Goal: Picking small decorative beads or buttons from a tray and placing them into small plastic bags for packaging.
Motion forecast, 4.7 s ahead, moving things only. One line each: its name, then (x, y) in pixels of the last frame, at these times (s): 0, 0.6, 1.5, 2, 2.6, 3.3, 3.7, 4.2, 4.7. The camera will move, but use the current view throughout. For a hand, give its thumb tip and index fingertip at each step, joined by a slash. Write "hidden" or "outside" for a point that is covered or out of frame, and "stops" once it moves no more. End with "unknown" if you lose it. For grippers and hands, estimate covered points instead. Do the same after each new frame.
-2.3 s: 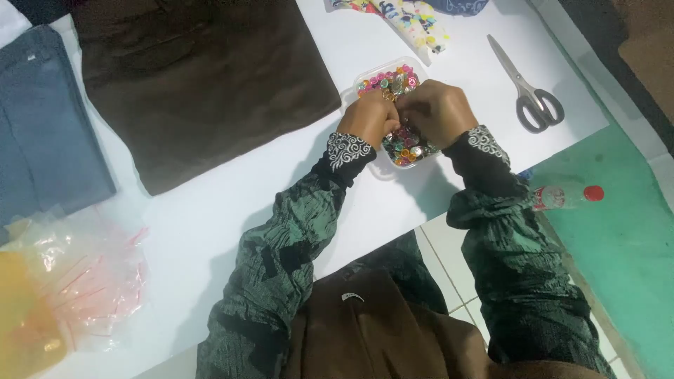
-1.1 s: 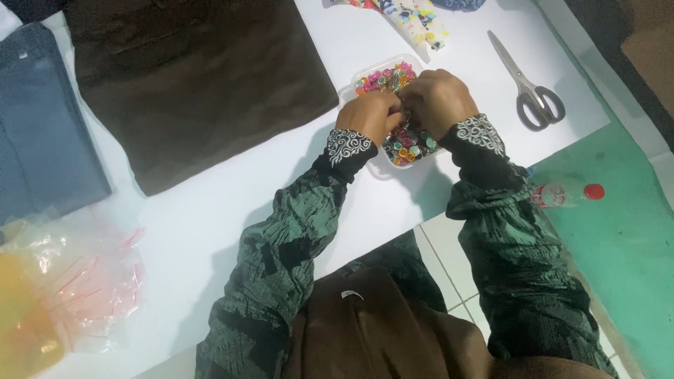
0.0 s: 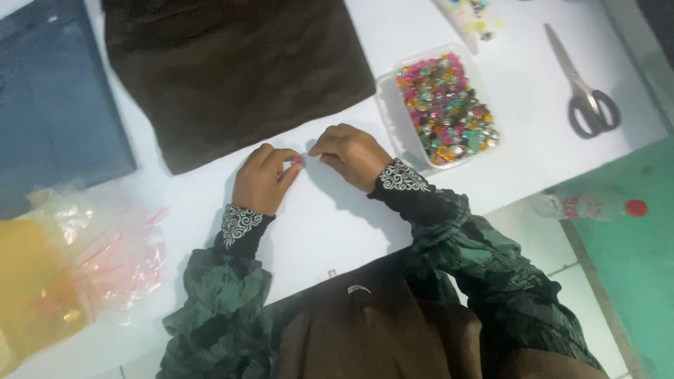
orange button: hidden (274, 160) (275, 160) (297, 154) hidden hidden hidden hidden hidden
left hand: (298, 165)/(295, 157) (288, 187)/(282, 142) (280, 163)/(277, 153) (302, 156)/(301, 144) (434, 110)/(433, 98) (433, 103)/(440, 97) (426, 99)/(441, 94) (414, 108)/(418, 112) (426, 103)/(435, 94)
right hand: (323, 157)/(311, 152) (296, 164)/(284, 153) (297, 153)/(286, 146) (317, 151)/(311, 145) (455, 129)/(449, 119) (451, 122)/(443, 115) (461, 99)/(456, 90) (447, 103)/(439, 110) (439, 104)/(438, 104)

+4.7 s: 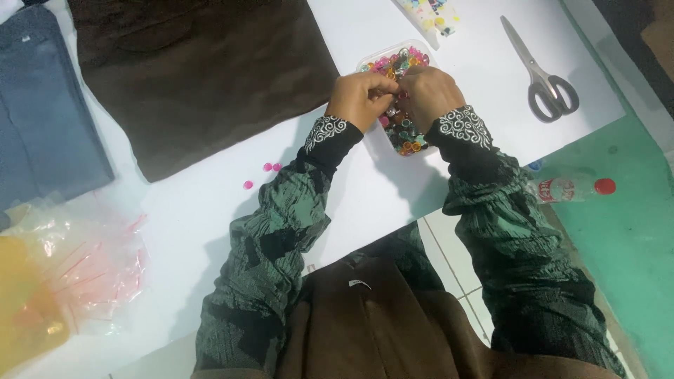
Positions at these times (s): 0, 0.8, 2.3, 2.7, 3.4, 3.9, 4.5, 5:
bunch of pink buttons: (268, 171) (268, 171) (268, 171) (254, 162) (258, 157) (255, 156) (259, 158) (262, 162)
left hand: (390, 96)/(397, 87) (399, 80)/(403, 65) (241, 137)/(240, 114) (235, 166)/(232, 142) (256, 184)/(235, 154) (261, 181)/(240, 150) (258, 178)/(242, 146) (288, 163)/(279, 131)
right hand: (405, 98)/(404, 97) (424, 73)/(414, 60) (311, 137)/(298, 124) (256, 152)/(231, 145) (277, 173)/(254, 139) (267, 151)/(259, 142) (280, 156)/(266, 142) (324, 105)/(316, 89)

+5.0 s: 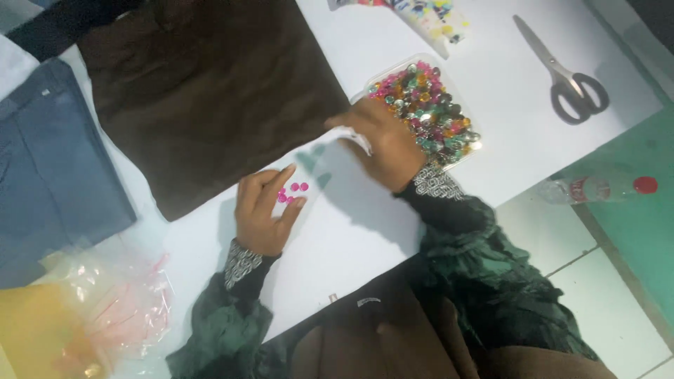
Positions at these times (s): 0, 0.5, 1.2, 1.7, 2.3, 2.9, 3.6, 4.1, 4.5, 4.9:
left hand: (303, 197)/(292, 167) (407, 102)/(397, 71) (382, 96)/(396, 82) (386, 129)/(390, 99) (386, 133)/(383, 100) (384, 132)/(387, 101) (384, 130)/(387, 98) (401, 128)/(407, 104) (444, 164)/(450, 157) (436, 123)/(441, 121)
right hand: (335, 136)/(326, 122) (420, 121)/(403, 107) (439, 112)/(425, 99) (411, 118)/(406, 98) (396, 105)/(393, 96) (415, 138)/(409, 127) (411, 131)/(398, 124) (441, 127)/(428, 125) (472, 113)/(453, 108) (474, 140)/(462, 137)

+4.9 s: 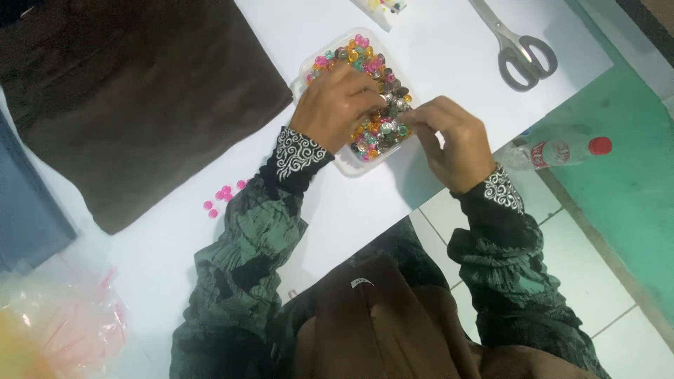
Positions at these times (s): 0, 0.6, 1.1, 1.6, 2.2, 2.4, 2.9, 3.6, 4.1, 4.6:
left hand: (376, 104)/(380, 102) (386, 110)/(388, 107) (385, 113)/(391, 116) (373, 117)/(373, 108) (363, 111)/(367, 103) (360, 104)/(365, 91) (262, 96)/(265, 83) (196, 186)/(196, 174) (185, 208)/(187, 201) (217, 215)/(212, 210)
right hand: (412, 121)/(400, 118) (427, 122)/(405, 115) (432, 127)/(404, 114) (427, 122)/(405, 114) (415, 119)/(397, 114) (383, 113)/(379, 111) (359, 113)/(366, 111) (311, 141)/(299, 139) (239, 183)/(234, 175) (244, 175)/(237, 169)

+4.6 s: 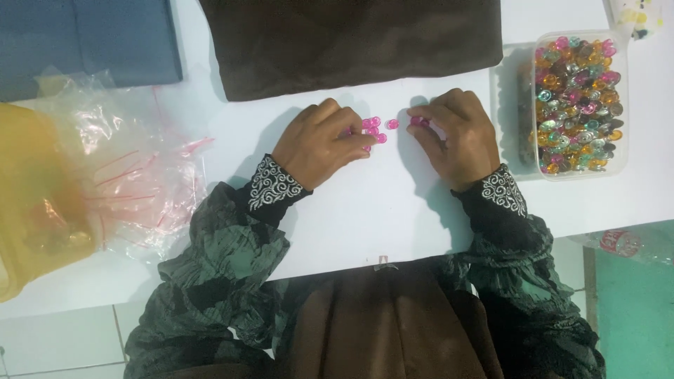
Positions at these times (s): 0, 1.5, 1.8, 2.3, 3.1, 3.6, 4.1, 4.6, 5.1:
bunch of pink buttons: (376, 128) (355, 136) (361, 136) (385, 127) (390, 127) (386, 129) stops
left hand: (370, 149)/(368, 142) (358, 154)/(354, 114) (356, 156)/(354, 115) (350, 144)/(349, 110) (376, 145)/(384, 108) (376, 145)/(380, 114) (375, 141)/(378, 108) (343, 169)/(316, 130) (165, 191)/(100, 173)
right hand: (416, 122)/(415, 113) (361, 128)/(361, 121) (373, 121)/(377, 116) (387, 155)/(388, 108) (398, 142)/(392, 104) (407, 139)/(394, 111) (407, 127)/(396, 108) (399, 123)/(393, 109) (156, 180)/(116, 174)

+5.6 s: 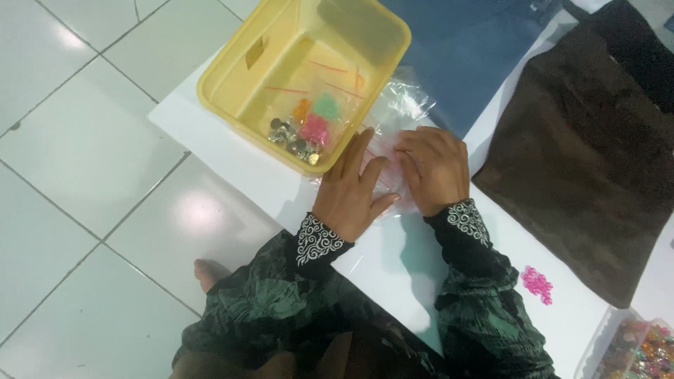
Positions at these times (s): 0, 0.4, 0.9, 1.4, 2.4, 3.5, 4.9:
small clear zip bag: (392, 153) (393, 164) (448, 177) (483, 247) (560, 261) (561, 263) (568, 264)
left hand: (395, 195)/(385, 161) (391, 194)/(382, 149) (396, 196)/(385, 144) (491, 250)/(517, 218) (564, 246)/(553, 243) (569, 268)/(557, 255) (575, 264)/(566, 255)
right hand: (399, 152)/(400, 146) (397, 156)/(399, 148) (481, 176)/(466, 187) (512, 241)/(496, 252) (609, 290)/(583, 262) (574, 264)/(587, 265) (575, 271)/(585, 265)

